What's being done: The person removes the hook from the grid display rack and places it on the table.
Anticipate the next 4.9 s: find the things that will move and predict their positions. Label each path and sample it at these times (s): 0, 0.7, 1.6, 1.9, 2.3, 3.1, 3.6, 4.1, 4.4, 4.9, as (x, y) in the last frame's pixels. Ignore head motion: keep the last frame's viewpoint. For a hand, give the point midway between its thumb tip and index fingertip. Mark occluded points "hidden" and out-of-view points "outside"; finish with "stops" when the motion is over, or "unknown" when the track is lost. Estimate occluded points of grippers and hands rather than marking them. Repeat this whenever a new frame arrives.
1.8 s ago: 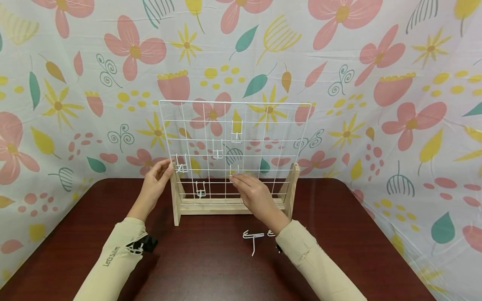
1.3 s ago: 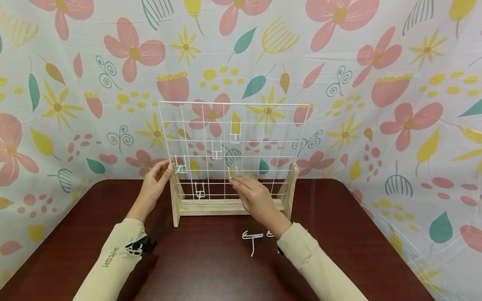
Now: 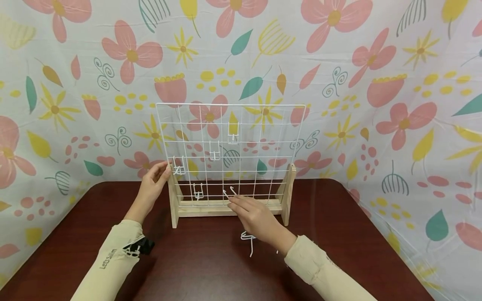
white metal hook: (230, 195) (226, 206) (222, 223) (221, 228) (220, 231) (219, 235) (221, 237) stops
right hand: (239, 207) (236, 219) (232, 237) (231, 241) (231, 245) (230, 249) (230, 254) (230, 256) (230, 253) (231, 234)

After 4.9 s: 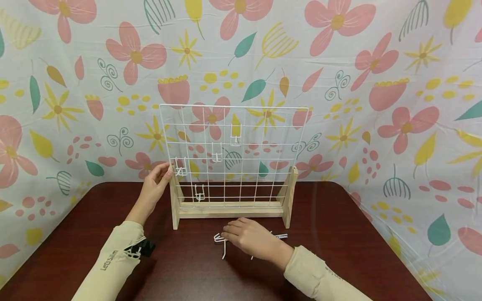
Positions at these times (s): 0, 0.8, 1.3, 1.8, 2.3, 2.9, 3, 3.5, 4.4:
right hand: (233, 236) (240, 188) (248, 166) (251, 150) (243, 143) (240, 140) stops

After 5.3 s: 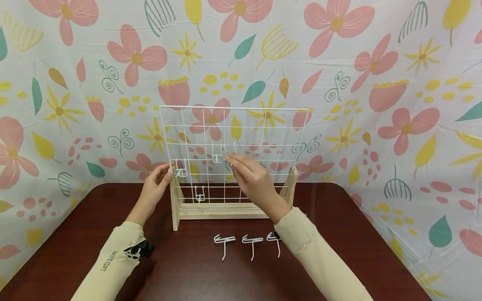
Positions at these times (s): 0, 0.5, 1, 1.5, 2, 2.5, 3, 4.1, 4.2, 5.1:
white metal hook: (230, 153) (223, 168) (219, 179) (214, 189) (208, 198) (202, 212) (198, 224) (197, 236) stops
right hand: (236, 163) (229, 179) (225, 191) (220, 201) (216, 210) (211, 226) (207, 238) (206, 250) (206, 250) (206, 254)

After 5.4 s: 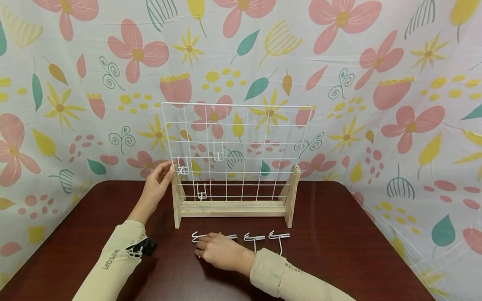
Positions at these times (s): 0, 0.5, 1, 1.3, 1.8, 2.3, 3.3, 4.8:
right hand: (208, 254) (207, 257) (207, 258) (208, 250) (211, 226) (215, 207) (227, 164) (224, 155)

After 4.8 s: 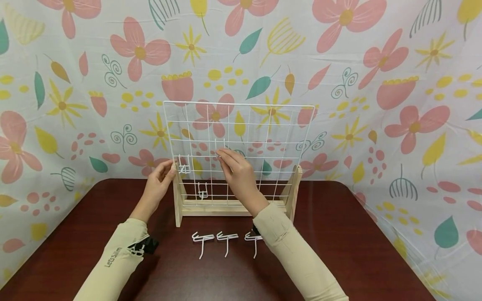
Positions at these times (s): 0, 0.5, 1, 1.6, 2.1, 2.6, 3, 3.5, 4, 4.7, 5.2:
white metal hook: (220, 150) (220, 148) (220, 148) (226, 153) (231, 159) (235, 168) (239, 176) (248, 185) (255, 193) (266, 202) (268, 218)
right hand: (225, 155) (225, 153) (225, 156) (232, 161) (239, 169) (244, 179) (249, 187) (258, 195) (266, 203) (275, 217) (280, 229)

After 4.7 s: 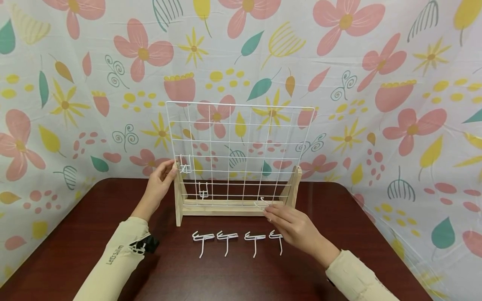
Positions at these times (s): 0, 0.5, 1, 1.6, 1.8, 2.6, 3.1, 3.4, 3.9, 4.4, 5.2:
white metal hook: (266, 201) (268, 218) (270, 224) (268, 234) (266, 239) (265, 246) (265, 248) stops
right hand: (275, 217) (280, 228) (283, 237) (281, 247) (280, 251) (279, 260) (278, 263) (277, 265) (277, 267) (278, 267) (273, 253)

